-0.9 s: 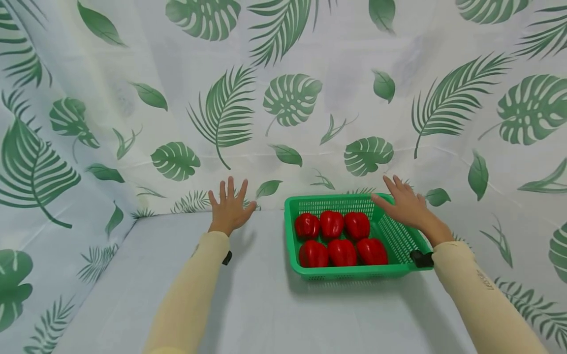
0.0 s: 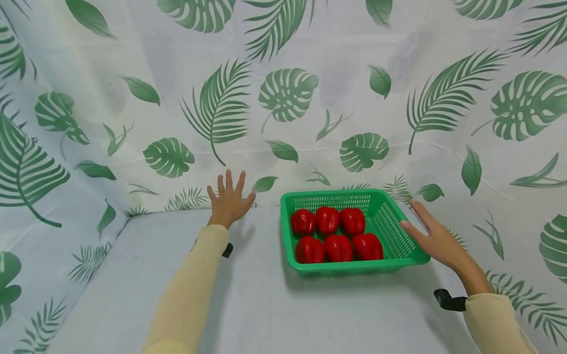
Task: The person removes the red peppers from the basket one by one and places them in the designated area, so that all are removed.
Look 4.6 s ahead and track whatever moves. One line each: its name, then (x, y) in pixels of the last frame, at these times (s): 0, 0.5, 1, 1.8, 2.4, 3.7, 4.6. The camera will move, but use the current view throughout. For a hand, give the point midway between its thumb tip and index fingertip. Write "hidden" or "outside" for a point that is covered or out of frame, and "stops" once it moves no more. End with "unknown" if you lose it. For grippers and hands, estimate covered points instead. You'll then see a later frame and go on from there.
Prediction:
right hand: (415, 212) (413, 222) (408, 227) (407, 228) unknown

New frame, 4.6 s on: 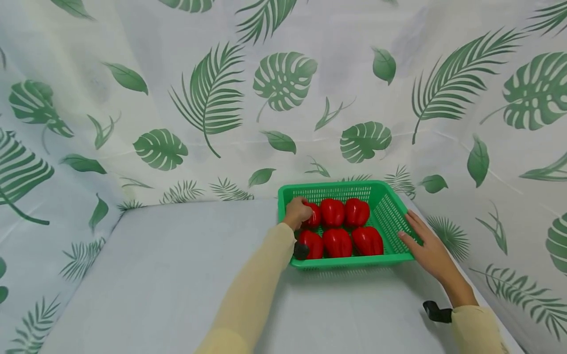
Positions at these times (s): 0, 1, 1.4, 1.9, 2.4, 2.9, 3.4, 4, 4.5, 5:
red bell pepper: (311, 215) (307, 197) (298, 192) (286, 192) (267, 191) (262, 199) (259, 210) (256, 217) stops
left hand: (317, 206) (315, 187) (306, 182) (294, 181) (276, 180) (268, 189) (266, 200) (265, 206) stops

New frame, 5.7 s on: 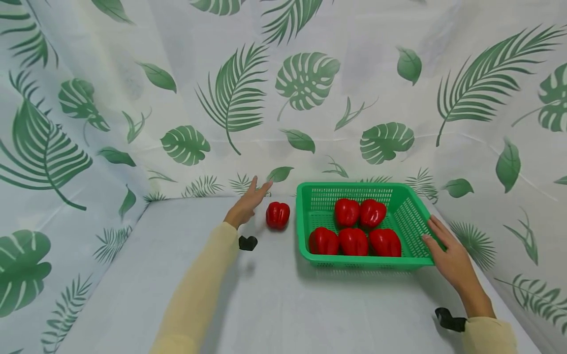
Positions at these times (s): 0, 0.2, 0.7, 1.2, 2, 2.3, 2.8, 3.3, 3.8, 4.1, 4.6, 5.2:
red bell pepper: (323, 242) (323, 242) (323, 242) (323, 242) (323, 242) (328, 243) (330, 244) (331, 243) (331, 228) (324, 219) (298, 218) (281, 223)
left hand: (274, 179) (278, 170) (296, 156) (324, 168) (342, 207) (340, 219) (343, 231) (346, 230) (344, 211) (334, 202) (307, 201) (289, 208)

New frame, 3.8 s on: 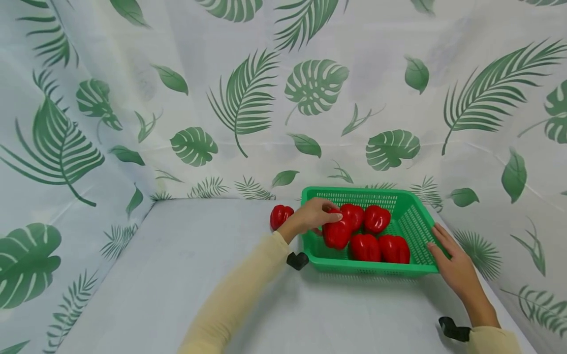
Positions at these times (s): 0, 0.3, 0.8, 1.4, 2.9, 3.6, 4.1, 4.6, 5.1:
red bell pepper: (337, 231) (330, 222) (304, 221) (288, 225) (280, 248) stops
left hand: (349, 215) (340, 206) (313, 204) (295, 210) (288, 235) (288, 230) (279, 198) (300, 181) (324, 177)

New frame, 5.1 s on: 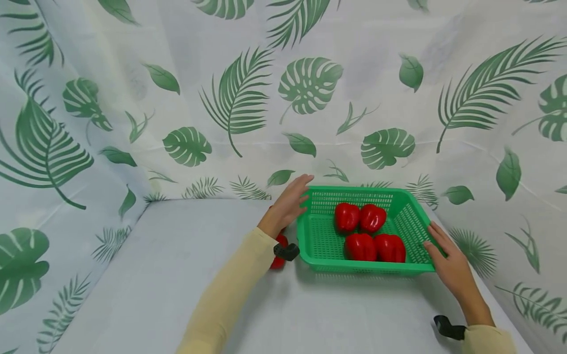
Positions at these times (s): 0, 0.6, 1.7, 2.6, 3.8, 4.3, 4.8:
red bell pepper: (346, 217) (346, 217) (348, 218) (347, 218) (309, 181) (266, 188) (250, 209)
left hand: (319, 176) (340, 179) (356, 201) (355, 212) (315, 172) (272, 180) (257, 201)

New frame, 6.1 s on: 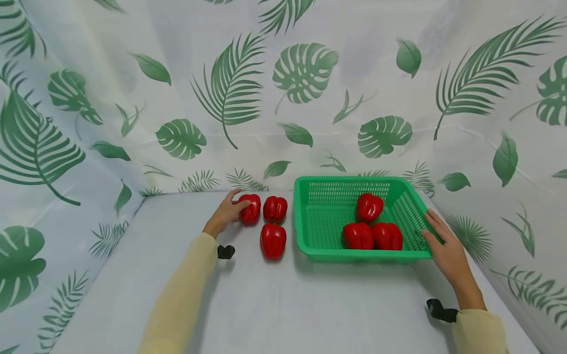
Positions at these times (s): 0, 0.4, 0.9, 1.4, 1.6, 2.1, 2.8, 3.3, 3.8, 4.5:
left hand: (254, 194) (252, 173) (272, 158) (303, 150) (311, 152) (338, 168) (362, 198) (372, 219) (371, 231) (368, 218)

